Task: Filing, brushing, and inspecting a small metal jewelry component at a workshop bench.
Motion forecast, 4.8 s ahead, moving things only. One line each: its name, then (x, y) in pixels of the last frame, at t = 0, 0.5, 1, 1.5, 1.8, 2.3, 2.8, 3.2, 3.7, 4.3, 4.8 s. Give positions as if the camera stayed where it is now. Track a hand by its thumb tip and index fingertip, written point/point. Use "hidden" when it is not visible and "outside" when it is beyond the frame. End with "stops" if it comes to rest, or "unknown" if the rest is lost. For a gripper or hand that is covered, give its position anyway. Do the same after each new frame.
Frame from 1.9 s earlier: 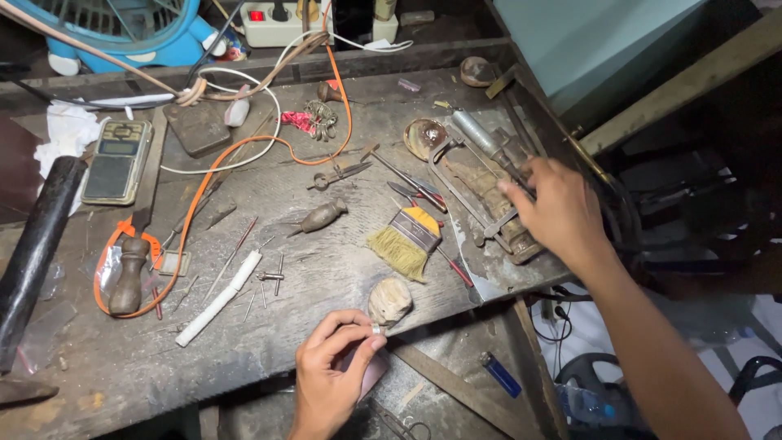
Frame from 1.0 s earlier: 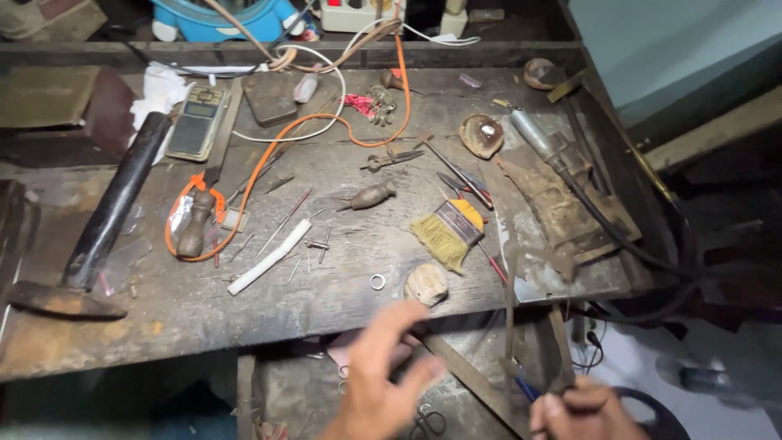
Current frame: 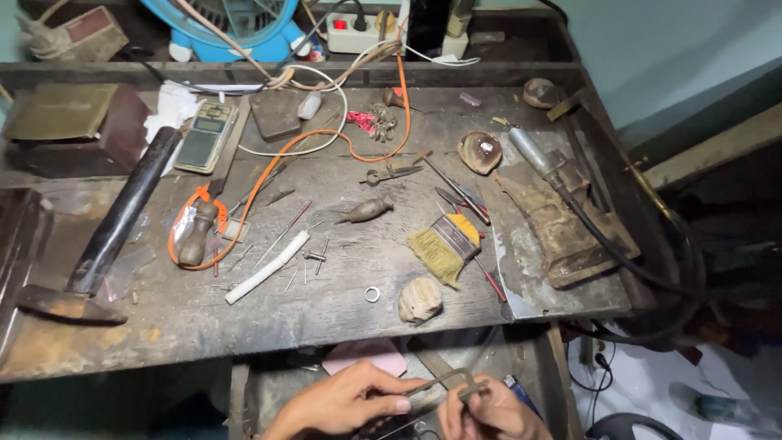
jeweler's saw with wooden handle: (413, 401) (395, 408) (390, 403) (400, 418) (398, 419) (378, 415) (370, 406) (373, 386) (396, 350) (452, 348) (454, 348)
small silver ring: (373, 295) (373, 295) (373, 295) (373, 295) (373, 295) (373, 295) (373, 295) (373, 295) (373, 295) (382, 299) (389, 305)
left hand: (409, 406)/(433, 386) (387, 409)/(405, 407) (381, 411)/(405, 395) (391, 423)/(421, 407) (389, 426)/(417, 411) (368, 423)/(397, 415) (368, 417)/(392, 411) (384, 383)/(406, 371) (404, 341)/(403, 314) (384, 310)/(385, 290) (388, 316)/(388, 294)
right hand: (473, 408)/(457, 439) (445, 410)/(446, 439) (436, 410)/(450, 437) (458, 431)/outside (461, 428)/outside (439, 434)/(425, 428) (427, 419)/(432, 428) (419, 390)/(415, 389) (418, 429)/(410, 402) (440, 435)/(450, 375) (452, 428)/(435, 385)

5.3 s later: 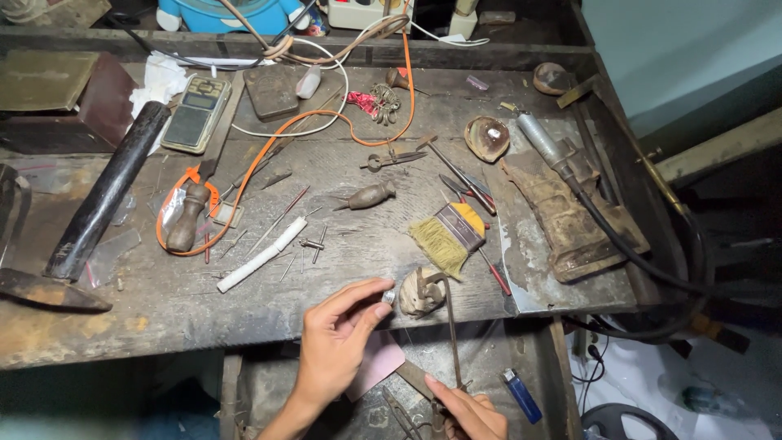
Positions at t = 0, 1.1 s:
right hand: (446, 420)/(429, 379) (427, 424)/(425, 375)

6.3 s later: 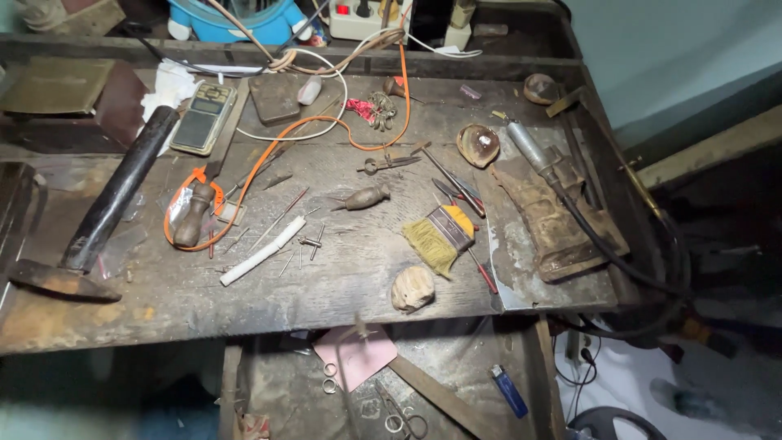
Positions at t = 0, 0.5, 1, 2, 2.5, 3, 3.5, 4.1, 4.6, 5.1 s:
jeweler's saw with wooden handle: hidden hidden (427, 312) (420, 325) (413, 341) (444, 249) (442, 246) (452, 276) (435, 298) (436, 301)
small silver ring: hidden hidden (400, 348) (407, 346) (405, 370) (416, 300) (419, 285) (418, 271) (417, 260) (417, 261)
white wax stick: (265, 251) (265, 251) (357, 320) (385, 342) (347, 308) (247, 249) stops

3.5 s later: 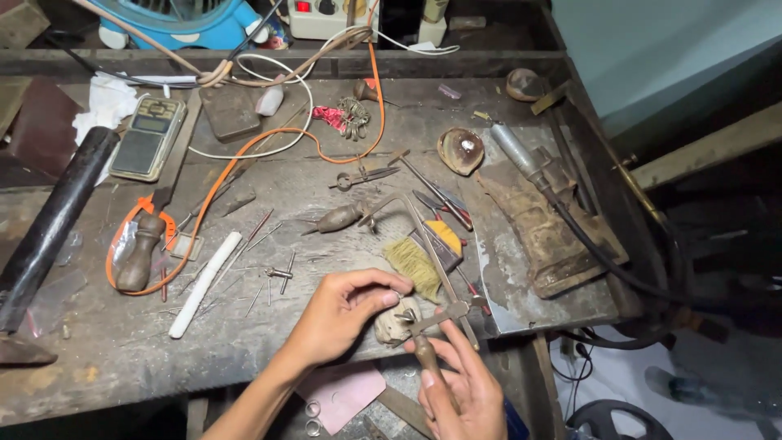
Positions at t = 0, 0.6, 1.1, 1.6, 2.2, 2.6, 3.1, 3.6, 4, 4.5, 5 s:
jeweler's saw with wooden handle: (428, 266) (440, 296) (423, 321) (425, 323) (440, 296) (439, 292) (437, 291) (431, 286) stops
small silver ring: (404, 313) (402, 298) (400, 285) stops
left hand: (397, 296)/(408, 291) (395, 299)/(407, 296) (395, 298)/(394, 297) (396, 298)/(394, 299) (396, 294)/(397, 291) (396, 292)/(394, 293) (400, 292)/(415, 280) (394, 292)/(418, 271) (395, 293)/(415, 279) (393, 298)/(398, 285) (394, 289)/(403, 284)
right hand: (426, 371)/(444, 318) (436, 419)/(462, 361) (439, 426)/(452, 390) (441, 431)/(438, 398) (462, 414)/(458, 372) (465, 415)/(465, 365) (456, 408)/(459, 367) (455, 404)/(456, 364) stops

